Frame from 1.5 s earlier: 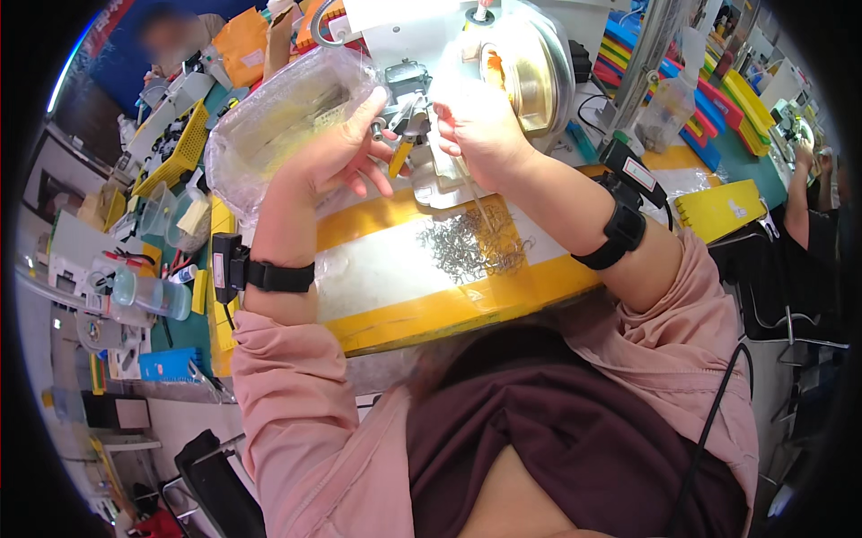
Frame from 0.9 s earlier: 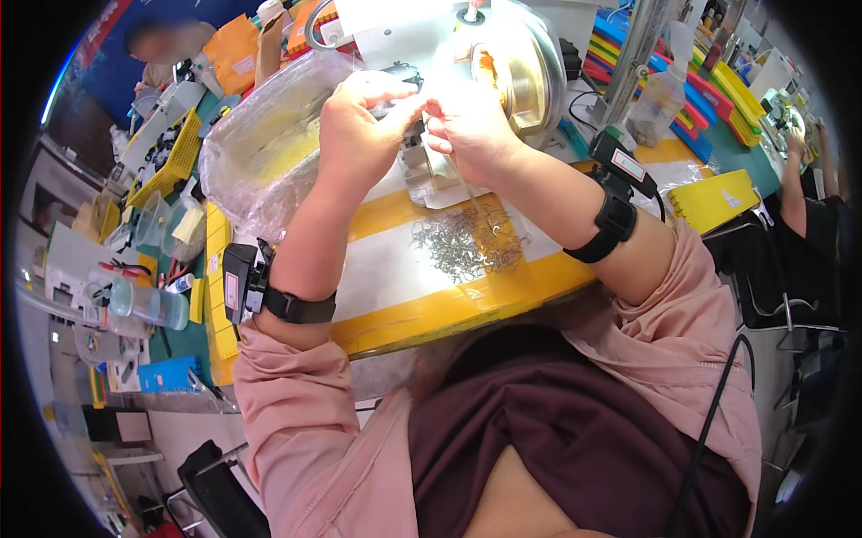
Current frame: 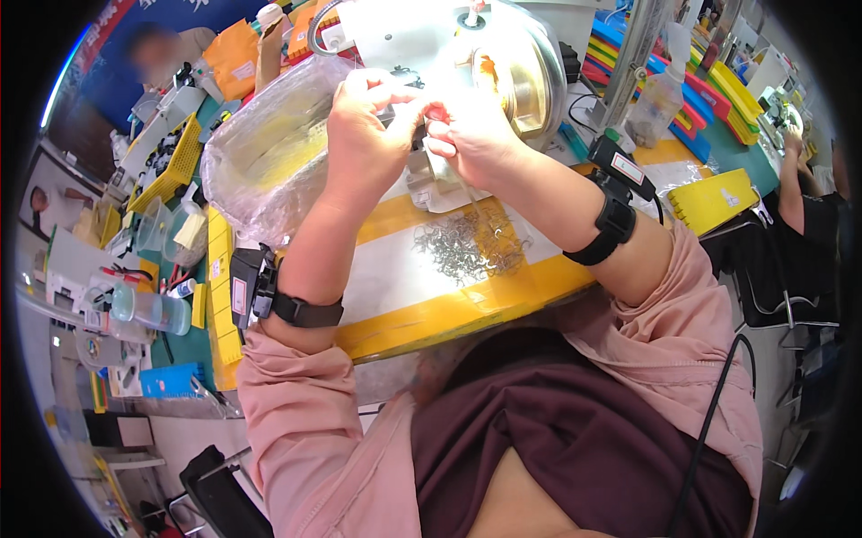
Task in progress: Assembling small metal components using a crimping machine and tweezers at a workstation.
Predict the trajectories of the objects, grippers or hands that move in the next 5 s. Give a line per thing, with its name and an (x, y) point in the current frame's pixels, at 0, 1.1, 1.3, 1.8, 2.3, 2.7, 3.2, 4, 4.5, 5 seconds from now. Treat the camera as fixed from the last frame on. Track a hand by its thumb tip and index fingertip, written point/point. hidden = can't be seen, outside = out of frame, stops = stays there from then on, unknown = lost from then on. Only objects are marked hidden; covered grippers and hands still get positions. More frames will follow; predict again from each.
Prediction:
black thread snips: hidden (598, 176) (598, 176) (590, 197) (602, 195) (516, 187) (587, 203) (608, 204) stops
white glue bottle with teal nozzle: hidden hidden hidden hidden hidden hidden hidden (691, 31) (559, 63) (517, 65)
small metal hook with thin line: (423, 116) (476, 158) (476, 159) (482, 171) (484, 170) (482, 171) (480, 169) (473, 168) (486, 167) (485, 170)
left hand: (420, 106)/(412, 98) (476, 174)/(465, 147) (467, 161)/(464, 156) (476, 179)/(473, 171) (478, 177)/(472, 171) (475, 179)/(469, 172) (472, 170)/(471, 173) (464, 174)/(467, 174) (479, 174)/(478, 173) (481, 179)/(479, 176)
right hand: (427, 101)/(424, 100) (487, 142)/(485, 167) (485, 142)/(480, 166) (608, 204)/(609, 196) (596, 221)/(598, 196) (511, 197)/(508, 186) (576, 210)/(569, 199) (673, 48)/(687, 49) (570, 70)/(542, 60) (486, 74)/(468, 47)

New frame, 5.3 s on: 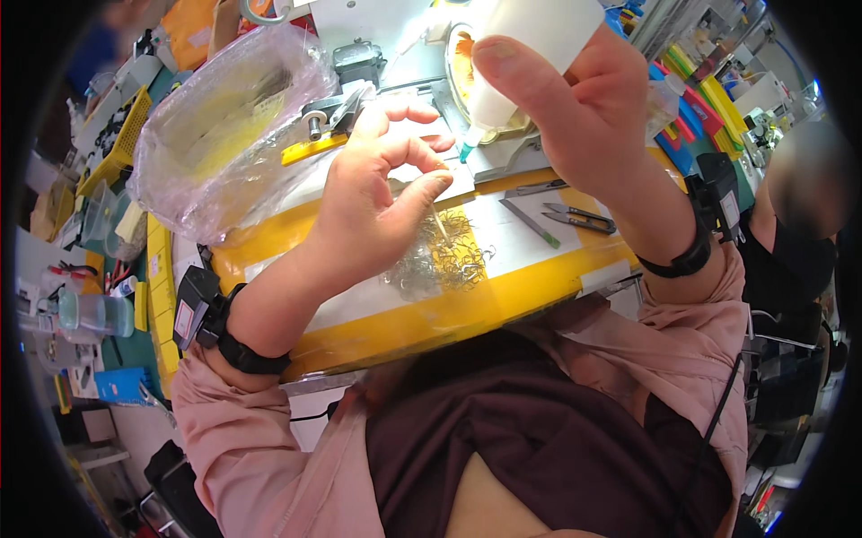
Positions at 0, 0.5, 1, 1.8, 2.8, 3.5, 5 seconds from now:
silver utility knife: (540, 187) (540, 187) (540, 187) (572, 206) (538, 247) (576, 226) (576, 226)
white glue bottle with teal nozzle: (528, 48) (769, 107) hidden hidden hidden hidden hidden
small metal hook with thin line: (453, 171) (434, 166) (433, 161) (453, 167) (448, 173) (440, 153) (602, 265)
left hand: (446, 179)/(438, 181) (426, 172)/(421, 172) (426, 166)/(419, 167) (433, 171)/(435, 168) (431, 183)/(436, 174) (428, 163)/(430, 151) (573, 269)/(599, 251)
right hand: (483, 67)/(464, 17) (749, 99)/(744, 96) (593, 174)/(593, 160) (542, 210)/(543, 200) (463, 194)/(492, 181) (557, 221)/(530, 221) (607, 283)/(605, 280)

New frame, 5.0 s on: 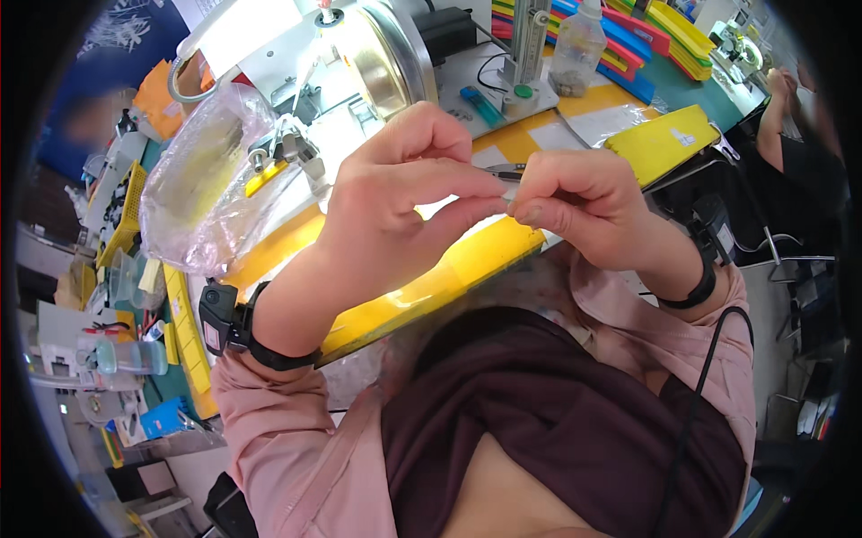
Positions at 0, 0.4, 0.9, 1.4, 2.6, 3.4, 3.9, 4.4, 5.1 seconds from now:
small metal hook with thin line: (509, 200) (496, 173) (493, 172) (492, 146) hidden hidden hidden hidden hidden
left hand: (480, 212)/(493, 185) (487, 182)/(465, 190) (484, 186)/(474, 154) (466, 161)/(459, 146) (429, 245)/(423, 245) (408, 183)/(403, 175) (385, 182)/(386, 172) (565, 248)/(565, 240) (617, 217)/(619, 212)
right hand: (523, 217)/(522, 215) (519, 192)/(542, 166) (510, 171)/(533, 156) (506, 155)/(516, 146) unknown

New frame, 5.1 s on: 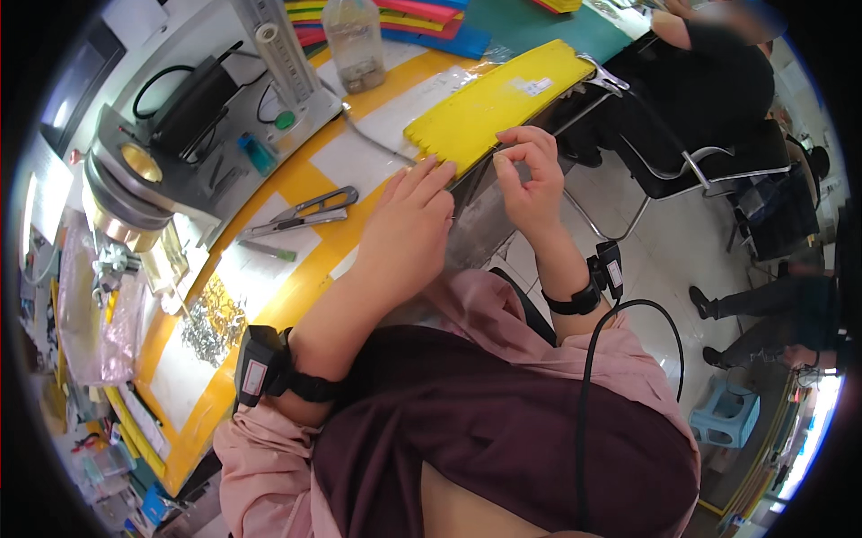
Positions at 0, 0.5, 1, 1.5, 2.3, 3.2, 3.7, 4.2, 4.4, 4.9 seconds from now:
small metal hook: hidden hidden hidden hidden hidden hidden (209, 330) (194, 333) (188, 335) (172, 338)
left hand: (442, 218)/(441, 213) (448, 203)/(446, 198) (447, 205)/(447, 207) (452, 186)/(450, 184) (456, 210)/(473, 160) (154, 336)/(153, 325) (204, 332)/(215, 317) (180, 300)/(190, 285) (185, 302)/(193, 287) (175, 347)/(180, 336)
right hand: (503, 159)/(507, 160) (481, 164)/(487, 163) (478, 168)/(482, 165) (490, 199)/(490, 190) (486, 171)/(489, 167) (257, 280)/(253, 273) (211, 328)/(204, 323) (253, 265)/(253, 259) (257, 255)/(255, 250) (178, 338)/(168, 336)

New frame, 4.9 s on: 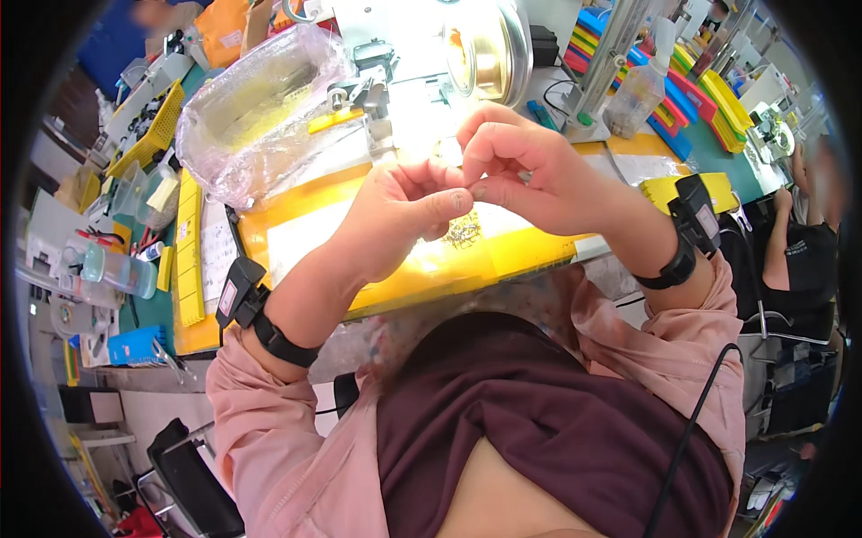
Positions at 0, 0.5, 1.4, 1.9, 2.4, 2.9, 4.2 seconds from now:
small metal hook: (470, 190) (444, 202) (433, 163) (424, 146) (415, 130) hidden hidden
left hand: (465, 199)/(472, 195) (436, 220)/(428, 203) (386, 77)/(399, 81) (337, 107)/(351, 116) (381, 125)/(382, 125) (365, 119)/(375, 123) (348, 158)/(323, 107)
right hand: (479, 194)/(482, 185) (458, 205)/(454, 201) (439, 166)/(447, 172) (409, 100)/(415, 111) (415, 128)/(413, 134) (405, 80)/(396, 93) (384, 155)/(362, 138)

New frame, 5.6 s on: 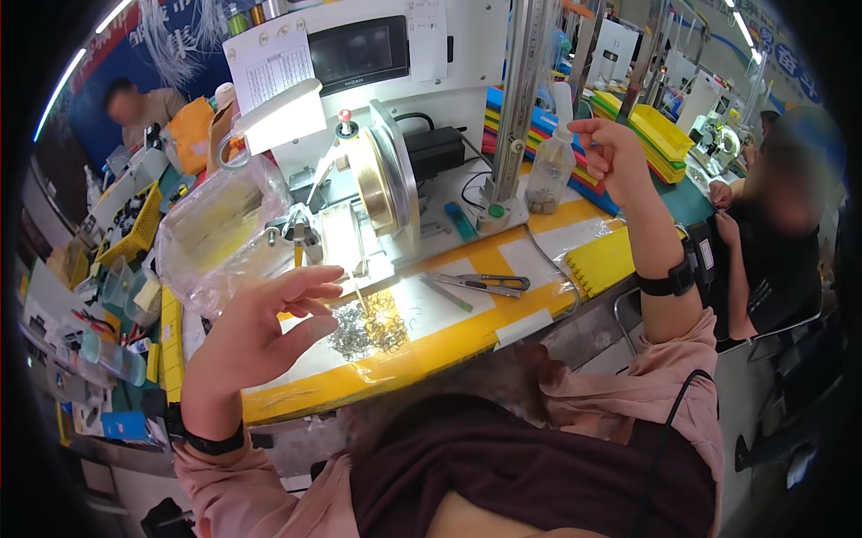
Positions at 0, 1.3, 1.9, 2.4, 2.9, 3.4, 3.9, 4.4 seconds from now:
left hand: (331, 325)/(339, 271) (376, 257)/(375, 266) (346, 219)/(335, 182) (349, 199)/(342, 197) (348, 223)/(338, 193) (353, 216)/(339, 193) (361, 201)/(352, 196) (289, 217)/(282, 224)
right hand: (587, 134)/(573, 130) (469, 226)/(472, 226) (395, 177)/(383, 174) (397, 178)/(385, 176) (396, 167)/(382, 168) (395, 164)/(383, 166) (392, 166)/(380, 169) (410, 163)/(407, 168)

